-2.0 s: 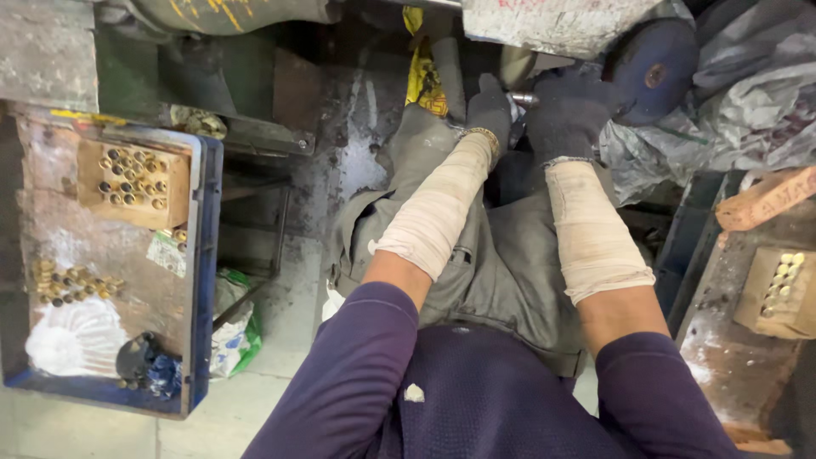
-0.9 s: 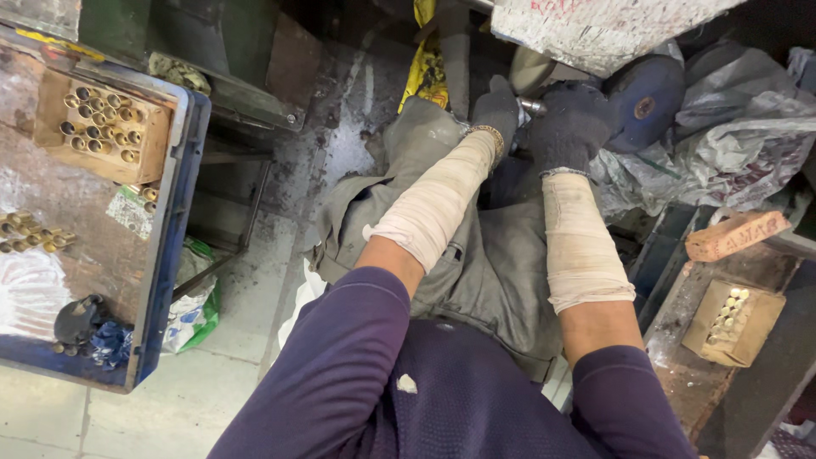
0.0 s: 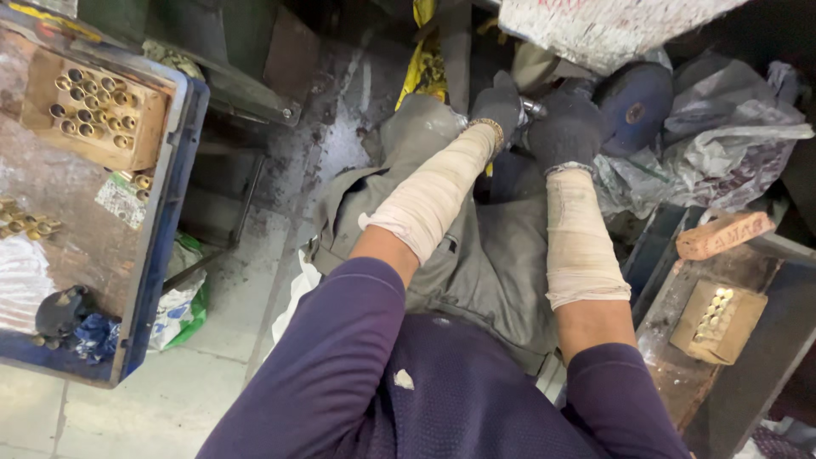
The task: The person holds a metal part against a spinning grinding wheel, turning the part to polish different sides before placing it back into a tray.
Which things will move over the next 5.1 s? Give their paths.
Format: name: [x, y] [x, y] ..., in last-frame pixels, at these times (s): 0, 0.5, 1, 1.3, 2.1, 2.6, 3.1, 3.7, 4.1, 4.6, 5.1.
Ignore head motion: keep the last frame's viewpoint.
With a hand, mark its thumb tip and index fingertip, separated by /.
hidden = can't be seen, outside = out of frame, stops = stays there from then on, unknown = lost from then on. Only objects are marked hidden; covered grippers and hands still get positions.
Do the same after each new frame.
left hand: [510, 89]/[504, 90] [512, 86]/[497, 81] [517, 90]/[496, 78] [510, 74]/[503, 82] [518, 91]/[508, 80] [503, 64]/[512, 97] [504, 65]/[508, 99] [504, 64]/[515, 96] [510, 68]/[512, 94] [502, 63]/[509, 96] [503, 68]/[509, 95]

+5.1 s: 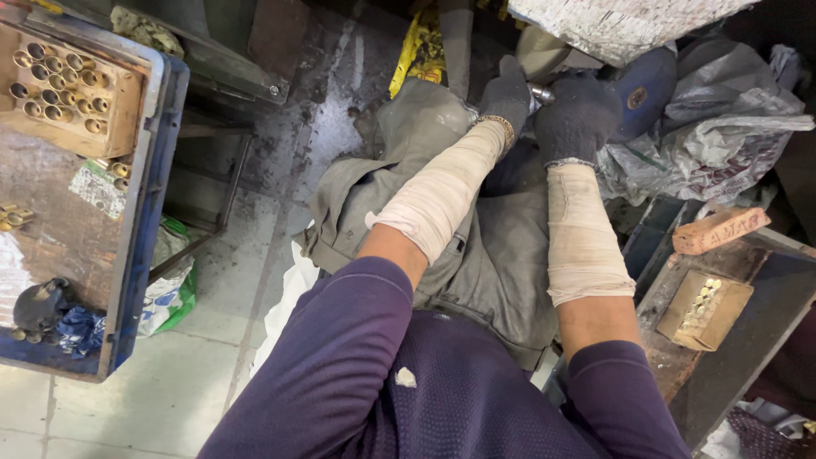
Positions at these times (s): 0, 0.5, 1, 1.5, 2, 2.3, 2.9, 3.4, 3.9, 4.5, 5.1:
wooden-handled holder with brass part on its tip: [537, 93] [539, 95] [545, 98] [515, 240] [522, 235] [545, 117] [541, 107] [544, 105] [560, 101] stops
left hand: [509, 58]/[512, 86] [508, 56]/[511, 91] [534, 60]/[529, 80] [582, 169]/[546, 177] [569, 154]/[549, 166] [545, 82]/[542, 95] [530, 95]/[514, 81] [531, 95]/[516, 83] [547, 85]/[538, 80] [542, 81]/[537, 77] [537, 73]/[540, 83]
right hand: [551, 98]/[557, 99] [548, 95]/[554, 95] [552, 103]/[561, 105] [491, 240]/[465, 241] [481, 253]/[470, 234] [545, 139]/[555, 134] [566, 113]/[572, 111] [566, 113]/[569, 112] [566, 120]/[583, 117] [577, 121]/[584, 113] [572, 117]/[579, 114]

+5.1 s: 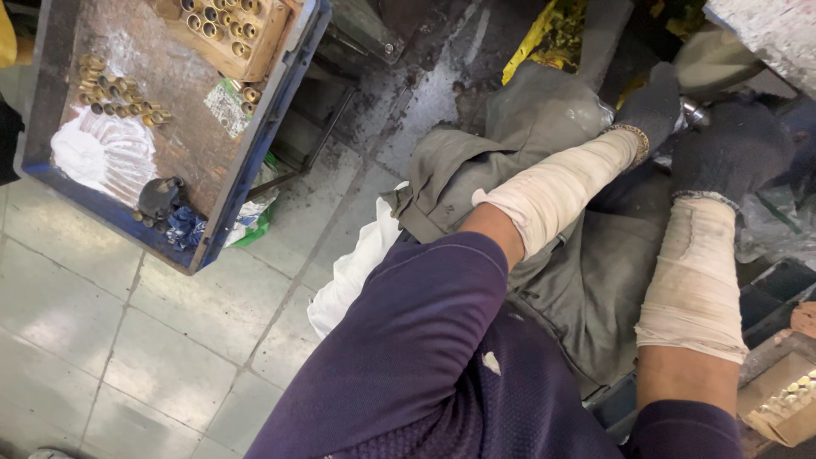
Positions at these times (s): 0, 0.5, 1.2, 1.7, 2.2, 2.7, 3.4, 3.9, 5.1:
wooden-handled holder with brass part on its tip: [690, 112] [689, 113] [688, 112] [687, 115] [688, 113] [689, 114] [701, 109] [647, 192] [673, 120]
left hand: [671, 75]/[668, 87] [677, 93]/[666, 81] [668, 71]/[665, 90] [663, 72]/[662, 98] [661, 66]/[663, 106] [664, 70]/[663, 102] [694, 57]/[693, 96] [673, 139]/[698, 141] [671, 91]/[666, 86]
right hand: [705, 129]/[714, 128] [707, 131]/[715, 130] [709, 131]/[713, 126] [706, 134]/[711, 130] [705, 130]/[709, 133] [705, 135]/[711, 132] [706, 129]/[722, 126] [619, 194]/[605, 183] [675, 144]/[686, 141]

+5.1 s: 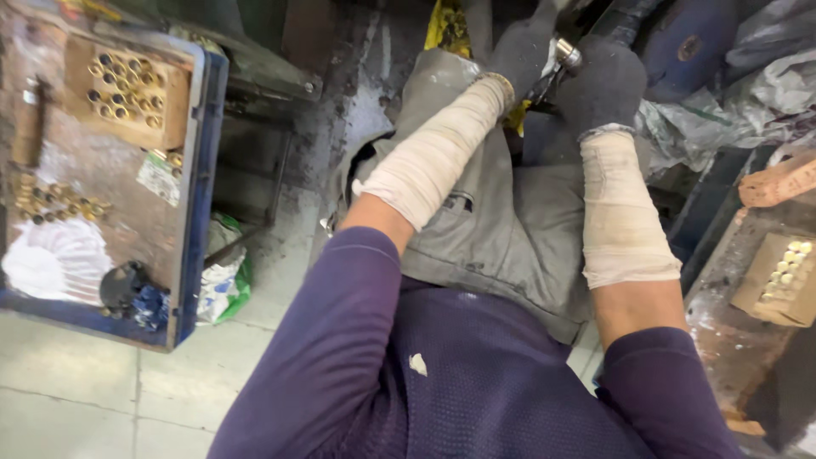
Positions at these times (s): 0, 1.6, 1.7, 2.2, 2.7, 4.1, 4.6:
wooden-handled holder with brass part on its tip: [562, 51] [568, 57] [585, 66] [467, 41] [478, 40] [521, 79] [223, 81]
left hand: [555, 28]/[552, 25] [558, 37]/[544, 34] [592, 50]/[567, 31] [468, 7]/[460, 13] [451, 3]/[455, 14] [497, 127]/[509, 93] [248, 112]/[226, 104]
right hand: [565, 70]/[573, 64] [540, 25]/[543, 25] [545, 34]/[546, 33] [519, 35]/[515, 39] [530, 45]/[524, 43] [476, 94]/[472, 45] [440, 125]/[424, 87]

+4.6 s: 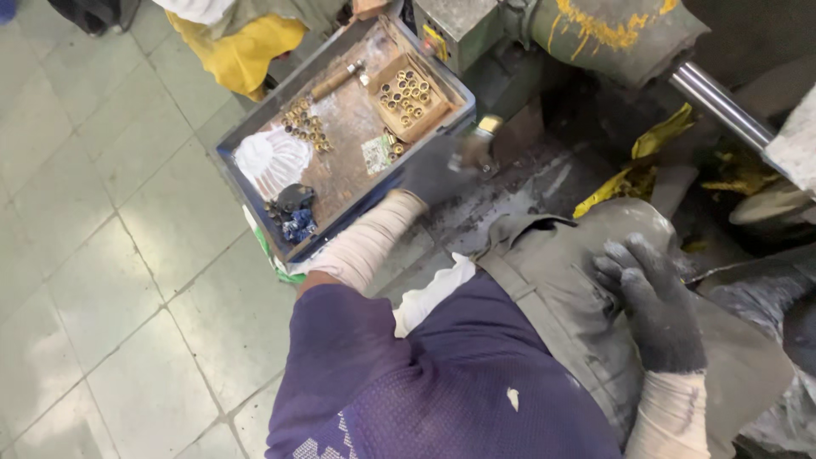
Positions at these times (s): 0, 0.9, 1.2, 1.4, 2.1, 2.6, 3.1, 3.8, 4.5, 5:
wooden-handled holder with brass part on its tip: [478, 145] [390, 127] [388, 123] [386, 122] hidden hidden hidden hidden [638, 276] [408, 115]
left hand: [478, 172]/[464, 158] [386, 150]/[379, 134] [385, 144]/[374, 127] [377, 130]/[372, 123] [387, 100]/[380, 107] [384, 98]/[378, 106] [392, 85]/[382, 93] [403, 86]/[388, 92] [609, 293]/[603, 272] [408, 107]/[391, 108]
right hand: [630, 274]/[629, 242] [632, 272]/[624, 248] [631, 268]/[624, 246] [632, 269]/[624, 245] [634, 266]/[625, 244] [637, 267]/[629, 245] [641, 264]/[633, 242] [643, 267]/[635, 246] [603, 281]/[603, 252] [605, 278]/[610, 242]

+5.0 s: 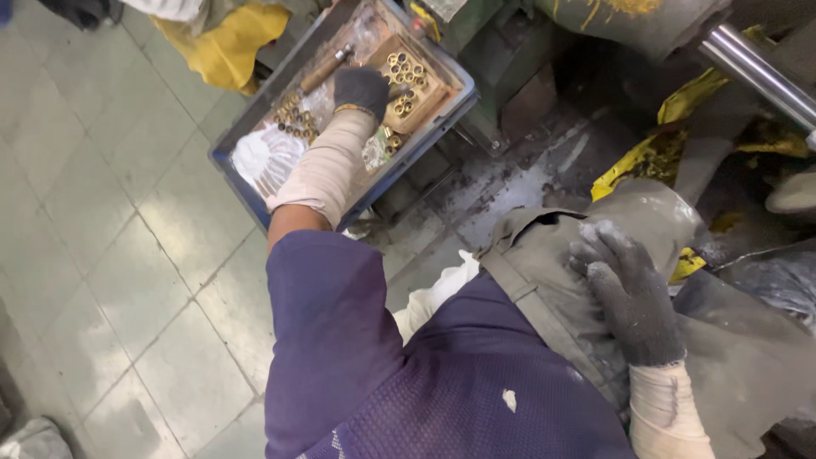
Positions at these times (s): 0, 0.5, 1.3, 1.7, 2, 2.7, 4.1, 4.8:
wooden-handled holder with brass part on its tip: [394, 94] [404, 113] [389, 109] [397, 105] [396, 104] [392, 104] [637, 275] [643, 274]
left hand: [393, 85]/[376, 87] [396, 109]/[385, 109] [380, 94]/[372, 100] [381, 91]/[376, 94] [384, 95]/[381, 98] [380, 92]/[371, 93] [487, 176]/[483, 160] [383, 133]/[374, 136]
right hand: [596, 266]/[603, 228] [613, 253]/[608, 224] [615, 253]/[611, 224] [620, 254]/[615, 223] [619, 254]/[614, 225] [623, 253]/[616, 225] [608, 267]/[608, 234] [615, 266]/[614, 242]

